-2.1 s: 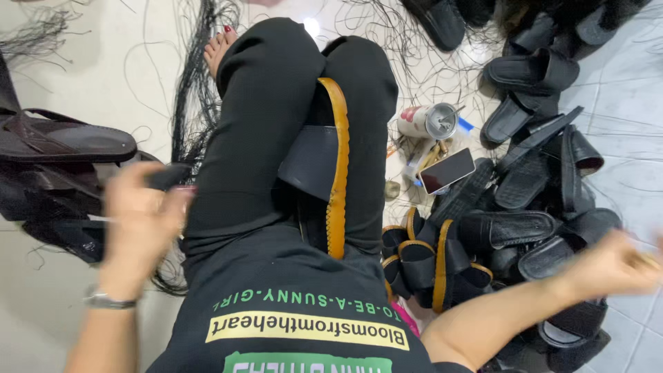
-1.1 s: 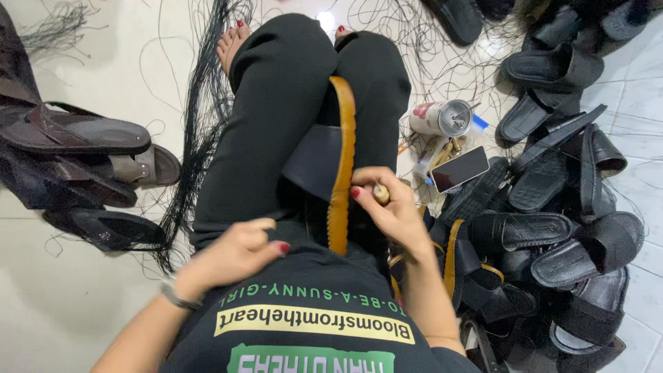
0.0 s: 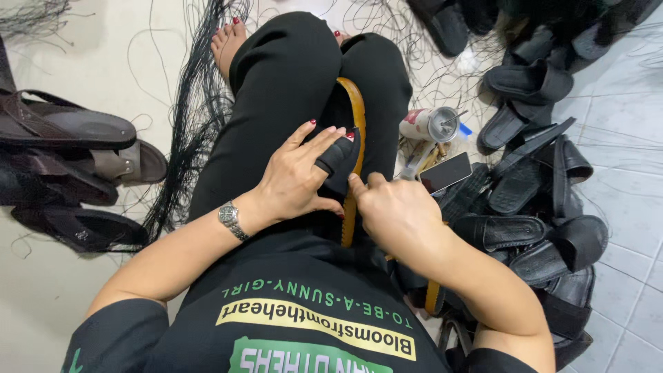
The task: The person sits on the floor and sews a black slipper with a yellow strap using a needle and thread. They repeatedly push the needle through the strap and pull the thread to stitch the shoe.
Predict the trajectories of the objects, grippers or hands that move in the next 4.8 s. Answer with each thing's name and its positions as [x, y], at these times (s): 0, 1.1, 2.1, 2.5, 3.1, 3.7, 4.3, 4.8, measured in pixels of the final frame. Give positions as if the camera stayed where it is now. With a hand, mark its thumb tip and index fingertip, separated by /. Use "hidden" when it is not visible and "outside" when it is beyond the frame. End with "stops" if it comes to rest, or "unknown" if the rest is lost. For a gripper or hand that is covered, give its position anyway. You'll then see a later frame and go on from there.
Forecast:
wooden-handled sewing awl: hidden [415, 207] hidden hidden [383, 204] [413, 170] [391, 192] [391, 190]
left hand: [342, 213]/[346, 146] [305, 198]/[302, 184] [210, 181]/[206, 163] [280, 201]/[279, 180] [294, 229]/[312, 186] [218, 240]/[241, 224] [330, 212]/[321, 153] [341, 219]/[336, 129]
right hand: [372, 202]/[354, 178] [432, 231]/[422, 202] [500, 185]/[496, 176] [451, 174]/[463, 159] [359, 196]/[354, 183] [402, 178]/[405, 149] [388, 206]/[364, 180] [390, 206]/[366, 178]

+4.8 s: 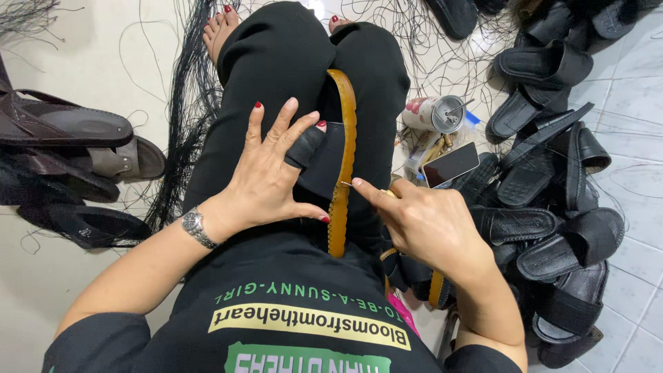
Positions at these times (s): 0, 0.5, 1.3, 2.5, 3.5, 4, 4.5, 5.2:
black slipper with yellow sole: [329, 162] [333, 163] [323, 147] [322, 164] [329, 158] [331, 154] [322, 165] [322, 165]
wooden-handled sewing awl: [384, 193] [382, 198] hidden [392, 212] [366, 192] [361, 187] [345, 187] [402, 207]
black stitching thread: hidden hidden hidden [352, 214] hidden hidden hidden [367, 196]
left hand: [332, 223]/[323, 130] [339, 225]/[331, 132] [310, 212]/[297, 168] [279, 209]/[279, 199] [330, 219]/[330, 133] [330, 217]/[334, 134] [272, 242]/[274, 232] [269, 195]/[265, 183]
right hand: [383, 210]/[357, 180] [386, 221]/[360, 181] [366, 184]/[355, 167] [420, 248]/[376, 198] [364, 206]/[344, 183] [352, 199]/[339, 184] [353, 201]/[352, 186] [418, 227]/[402, 195]

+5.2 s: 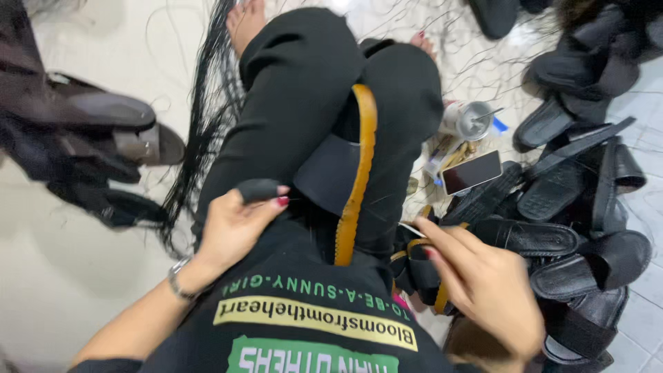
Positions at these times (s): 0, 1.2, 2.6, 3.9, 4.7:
wooden-handled sewing awl: [416, 231] hidden [389, 211] hidden [392, 234]
black stitching thread: [381, 216] hidden hidden hidden [285, 208]
left hand: [282, 205]/[279, 193] [271, 215]/[274, 203] [299, 213]/[281, 128] [307, 221]/[313, 209] [273, 207]/[270, 190]
right hand: [431, 253]/[417, 219] [457, 214]/[454, 203] [392, 218]/[359, 196] [372, 213]/[365, 208] [360, 223]/[357, 213]

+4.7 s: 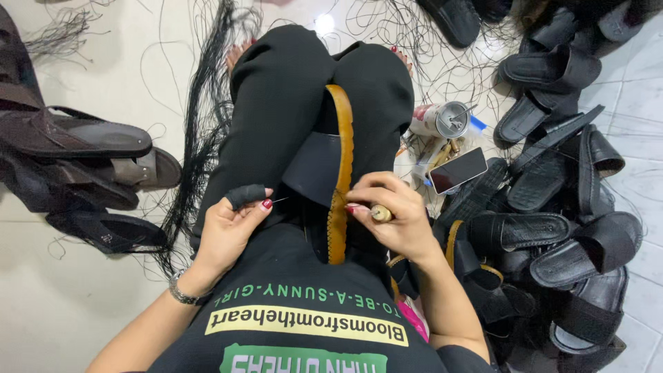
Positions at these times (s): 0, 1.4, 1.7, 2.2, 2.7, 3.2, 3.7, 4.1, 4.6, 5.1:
black slipper with yellow sole: [323, 172] [323, 172] [323, 172] [323, 172] [336, 171] [336, 175] [331, 163] [334, 151] [324, 160] [329, 169]
wooden-handled sewing awl: [380, 212] [385, 206] [367, 210] [384, 195] [381, 201] [380, 202] [360, 176] [356, 174] [350, 172] [346, 180]
black stitching thread: [280, 200] [352, 199] hidden hidden hidden hidden hidden hidden hidden hidden
left hand: [269, 203]/[265, 188] [282, 202]/[274, 162] [282, 251]/[251, 266] [269, 190]/[224, 102] [336, 230]/[330, 140] [343, 233]/[315, 175] [335, 210]/[299, 137] [319, 232]/[303, 199] [279, 218]/[289, 198] [321, 195]/[320, 189]
right hand: [350, 205]/[346, 196] [357, 194]/[356, 196] [341, 194]/[341, 204] [377, 202]/[356, 180] [390, 219]/[358, 182] [389, 221]/[357, 186] [372, 188]/[359, 166] [381, 164]/[369, 155] [364, 183]/[356, 173] [366, 189]/[359, 181]

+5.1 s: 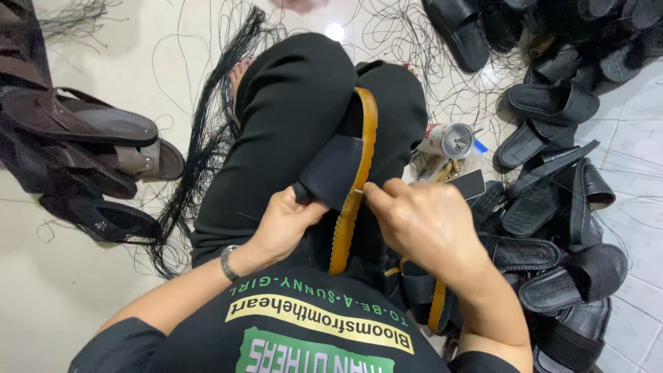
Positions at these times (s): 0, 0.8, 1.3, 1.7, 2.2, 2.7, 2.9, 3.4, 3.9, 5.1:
wooden-handled sewing awl: [360, 192] [393, 206] [393, 206] [387, 205] [379, 203] [370, 201] [410, 230] [438, 240] [459, 244] hidden
left hand: [329, 203]/[329, 196] [336, 233]/[346, 138] [341, 235]/[351, 144] [344, 231]/[351, 143] [281, 257]/[288, 249] [318, 214]/[315, 207] [266, 207]/[264, 193] [276, 198]/[275, 183] [248, 192]/[244, 173] [205, 184]/[196, 178]
right hand: [379, 202]/[372, 194] [397, 219]/[370, 189] [403, 228]/[371, 188] [373, 202]/[359, 180] [380, 212]/[374, 198] [394, 224]/[376, 203] [414, 247]/[414, 211] [394, 249]/[408, 217] [427, 233]/[428, 219] [469, 206]/[461, 205]

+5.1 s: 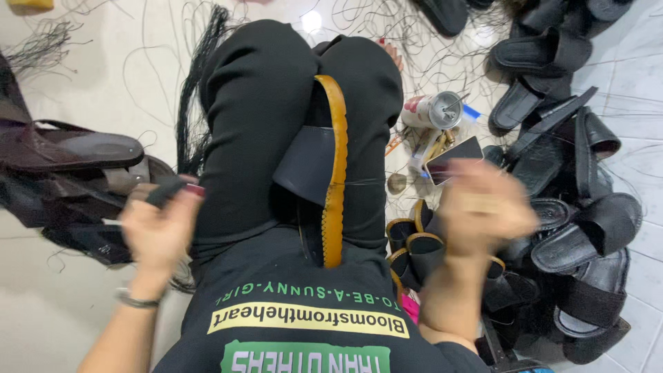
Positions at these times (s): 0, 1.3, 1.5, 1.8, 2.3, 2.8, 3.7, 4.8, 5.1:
black slipper with yellow sole: [316, 170] [316, 170] [316, 170] [316, 170] [316, 170] [327, 165] [334, 165] [333, 172] [332, 176]
wooden-handled sewing awl: hidden [378, 189] [419, 171] [423, 180] [415, 183] [378, 181] hidden hidden hidden
left hand: [189, 193]/[178, 189] [288, 247]/[254, 261] [159, 194]/[147, 227] [235, 183]/[201, 130] [303, 220]/[274, 129] [329, 218]/[321, 122] [344, 202]/[321, 151] [342, 211]/[316, 145] [342, 213]/[314, 155]
right hand: [457, 175]/[450, 175] [342, 180]/[347, 187] [414, 174]/[411, 163] [414, 193]/[414, 182] [415, 185]/[404, 167] [375, 193]/[345, 169] [384, 195]/[357, 165] [383, 191]/[351, 160] [359, 180]/[349, 164]

